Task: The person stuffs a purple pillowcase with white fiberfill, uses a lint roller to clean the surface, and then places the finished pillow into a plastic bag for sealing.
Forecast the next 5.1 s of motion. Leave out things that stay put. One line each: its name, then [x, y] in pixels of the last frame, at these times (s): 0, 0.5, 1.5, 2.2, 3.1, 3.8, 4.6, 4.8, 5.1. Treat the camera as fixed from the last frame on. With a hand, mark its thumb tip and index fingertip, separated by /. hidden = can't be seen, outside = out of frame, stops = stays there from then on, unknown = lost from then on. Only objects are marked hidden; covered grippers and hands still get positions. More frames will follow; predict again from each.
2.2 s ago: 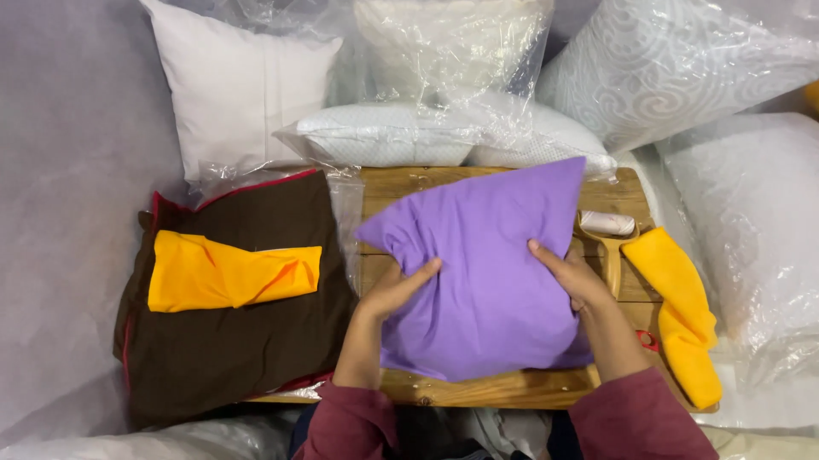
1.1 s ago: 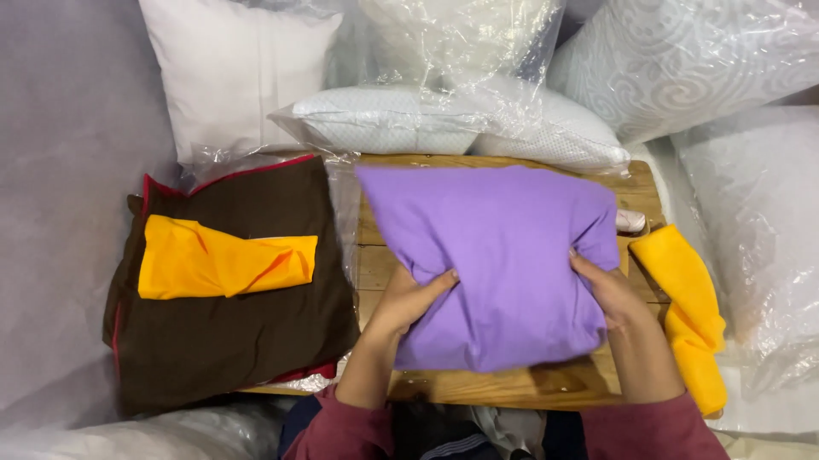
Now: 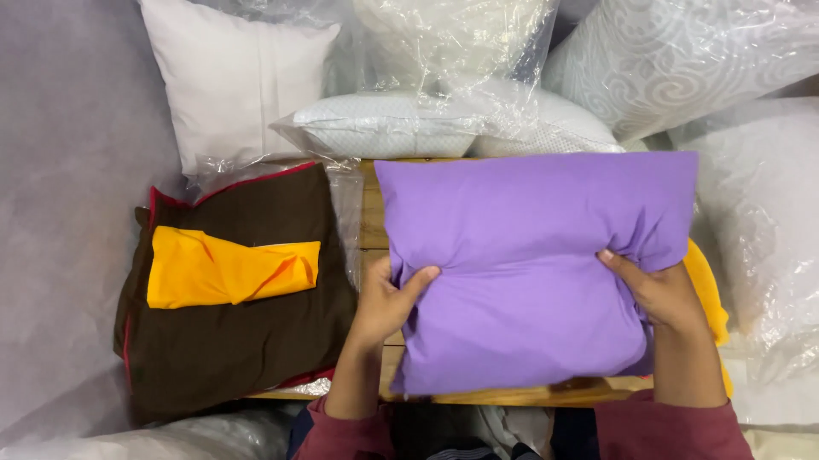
purple pillow: [527, 266] [471, 279] [463, 272] stops
lint roller with tan handle: [611, 232] [611, 232] [611, 232] [611, 232] [611, 232] [611, 232] [608, 236] [624, 237] [514, 206]
left hand: [432, 274]/[428, 279] [368, 285]/[391, 289] [487, 312]/[461, 265] [469, 333]/[458, 298] [405, 285]/[393, 253] [475, 301]/[466, 251] [444, 276]/[419, 235] [511, 357]/[505, 309] [481, 344]/[454, 292]
right hand: [608, 258]/[619, 232] [595, 271]/[566, 276] [483, 268]/[478, 245] [382, 217]/[384, 182] [453, 286]/[445, 264] [443, 318]/[442, 288] [594, 263]/[615, 248] [620, 280]/[635, 240] [544, 254]/[545, 216]

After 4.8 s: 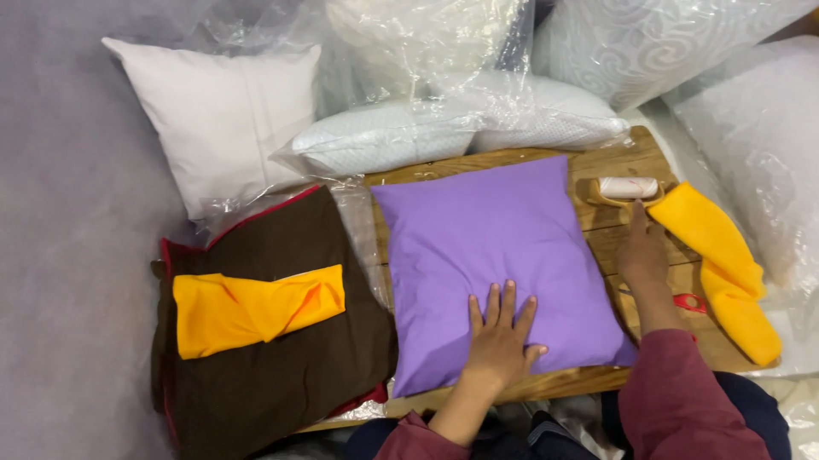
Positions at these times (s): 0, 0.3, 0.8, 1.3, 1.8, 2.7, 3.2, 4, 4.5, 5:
purple pillow: [495, 272] [495, 272] [495, 272] [495, 272] [495, 272] [495, 272] [492, 264] [495, 255] [490, 262] [490, 261]
lint roller with tan handle: [632, 203] [529, 196] [381, 223] [350, 195] [357, 262] [410, 314] [464, 393] [373, 237] [461, 306] [468, 301]
left hand: [545, 345]/[529, 297] [511, 336]/[477, 291] [499, 334]/[473, 293] [494, 335]/[478, 292] [494, 337]/[475, 305] [372, 316]/[366, 332] [466, 389]/[461, 377] [453, 375]/[447, 381] [480, 369]/[459, 367] [479, 375]/[451, 365]
right hand: [632, 245]/[639, 203] [562, 237]/[555, 198] [414, 236]/[404, 212] [385, 197]/[377, 180] [402, 272]/[387, 247] [443, 327]/[431, 301] [511, 421]/[487, 381] [406, 253]/[396, 228] [513, 337]/[500, 300] [501, 329]/[491, 296]

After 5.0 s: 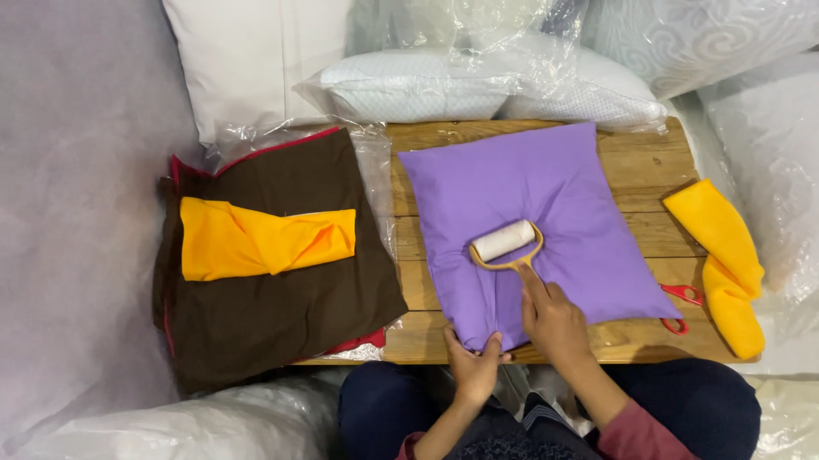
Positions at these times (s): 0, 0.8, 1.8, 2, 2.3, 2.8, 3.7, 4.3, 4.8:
purple pillow: [525, 231] [531, 235] [530, 236] [532, 237] [537, 244] [534, 243] [527, 235] [532, 243] [532, 243]
lint roller with tan handle: [513, 258] [476, 155] [542, 209] [528, 167] [526, 151] [646, 311] [582, 151] [658, 307] [613, 209]
left hand: [496, 338]/[468, 326] [495, 339]/[459, 325] [546, 333]/[547, 334] [548, 332]/[547, 336] [550, 337]/[553, 334] [600, 346]/[613, 327] [576, 345]/[585, 333] [607, 365]/[614, 346] [608, 364]/[613, 332]
right hand: [529, 296]/[525, 263] [490, 184]/[484, 157] [549, 241]/[550, 213] [532, 195]/[535, 170] [533, 178]/[533, 153] [661, 365]/[665, 328] [583, 179]/[589, 155] [676, 359]/[677, 318] [626, 241]/[627, 212]

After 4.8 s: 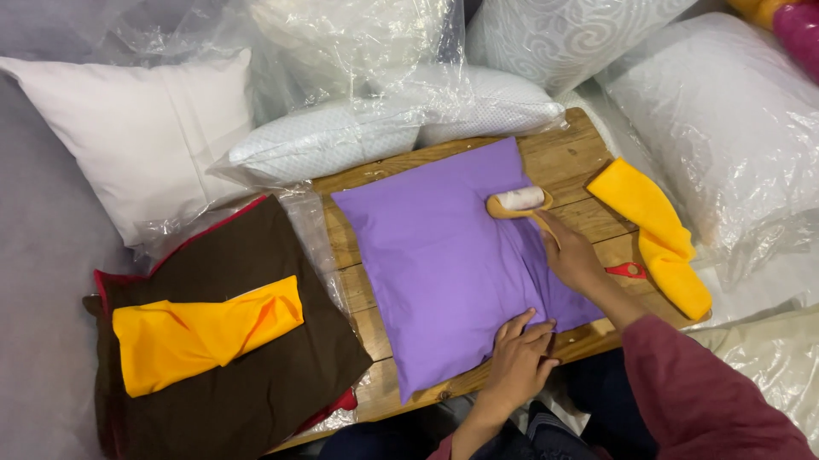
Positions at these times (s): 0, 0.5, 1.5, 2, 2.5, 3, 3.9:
purple pillow: [461, 259] [461, 259] [502, 230] [506, 245] [520, 240] [502, 245] [489, 253]
lint roller with tan handle: [526, 211] [501, 156] [715, 213] [605, 218] [508, 338] [431, 258] [534, 292]
left hand: [554, 362]/[552, 329] [550, 362]/[552, 335] [463, 272]/[476, 274] [414, 247]/[405, 257] [468, 344]/[466, 345] [457, 360]/[456, 353] [520, 343]/[520, 326]
right hand: [545, 238]/[539, 212] [509, 181]/[507, 157] [691, 264]/[724, 234] [603, 260]/[618, 229] [542, 381]/[528, 345] [449, 286]/[438, 261] [562, 341]/[553, 305]

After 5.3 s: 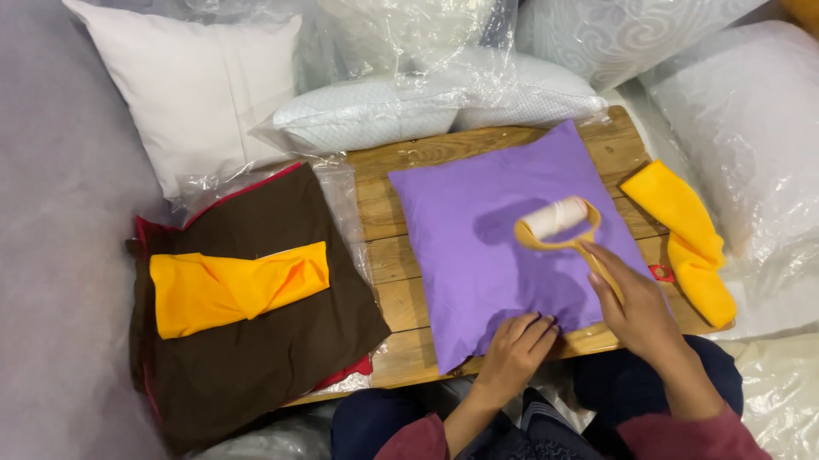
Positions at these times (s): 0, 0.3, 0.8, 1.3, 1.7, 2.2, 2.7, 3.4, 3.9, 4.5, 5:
lint roller with tan handle: [568, 239] [592, 297] [530, 178] [541, 157] [638, 291] [590, 186] [567, 147] [529, 258] [481, 160] [535, 303] [470, 233]
left hand: [550, 343]/[557, 326] [548, 328]/[549, 319] [543, 326]/[544, 327] [548, 324]/[547, 325] [580, 322]/[589, 307] [574, 323]/[583, 313] [577, 330]/[580, 326] [517, 337]/[512, 312] [504, 321]/[506, 319] [517, 342]/[518, 339] [523, 348]/[524, 346]
right hand: [594, 281]/[585, 247] [607, 345]/[599, 309] [538, 205]/[538, 179] [552, 186]/[551, 158] [653, 338]/[651, 301] [598, 214]/[598, 187] [570, 169]/[571, 147] [540, 296]/[537, 264] [493, 183]/[489, 161] [567, 344]/[547, 305] [489, 266]/[479, 236]

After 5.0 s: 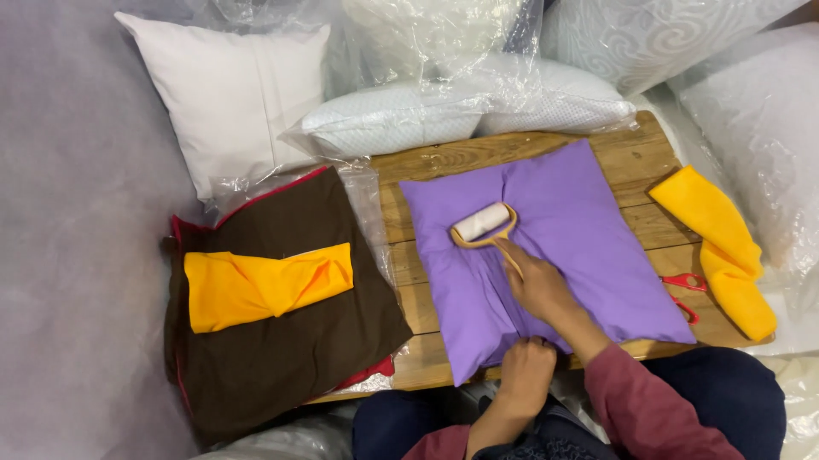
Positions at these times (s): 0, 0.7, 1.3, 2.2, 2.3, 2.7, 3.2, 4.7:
lint roller with tan handle: [490, 236] [486, 196] [565, 284] [573, 168] [624, 176] [659, 194] [663, 193] [622, 180]
clear plastic bag: [367, 220] [367, 220] [367, 220] [367, 220] [367, 220] [367, 220] [375, 207] [388, 243]
left hand: [540, 354]/[542, 352] [545, 355]/[545, 355] [548, 357]/[548, 355] [567, 359]/[566, 354] [575, 357]/[576, 351] [523, 298]/[522, 283] [401, 242]/[392, 234] [338, 248]/[341, 246]
right hand: [508, 269]/[499, 239] [516, 224]/[505, 195] [584, 326]/[576, 292] [587, 197]/[595, 157] [635, 204]/[651, 171] [664, 214]/[677, 196] [658, 216]/[676, 190] [400, 177]/[394, 195]

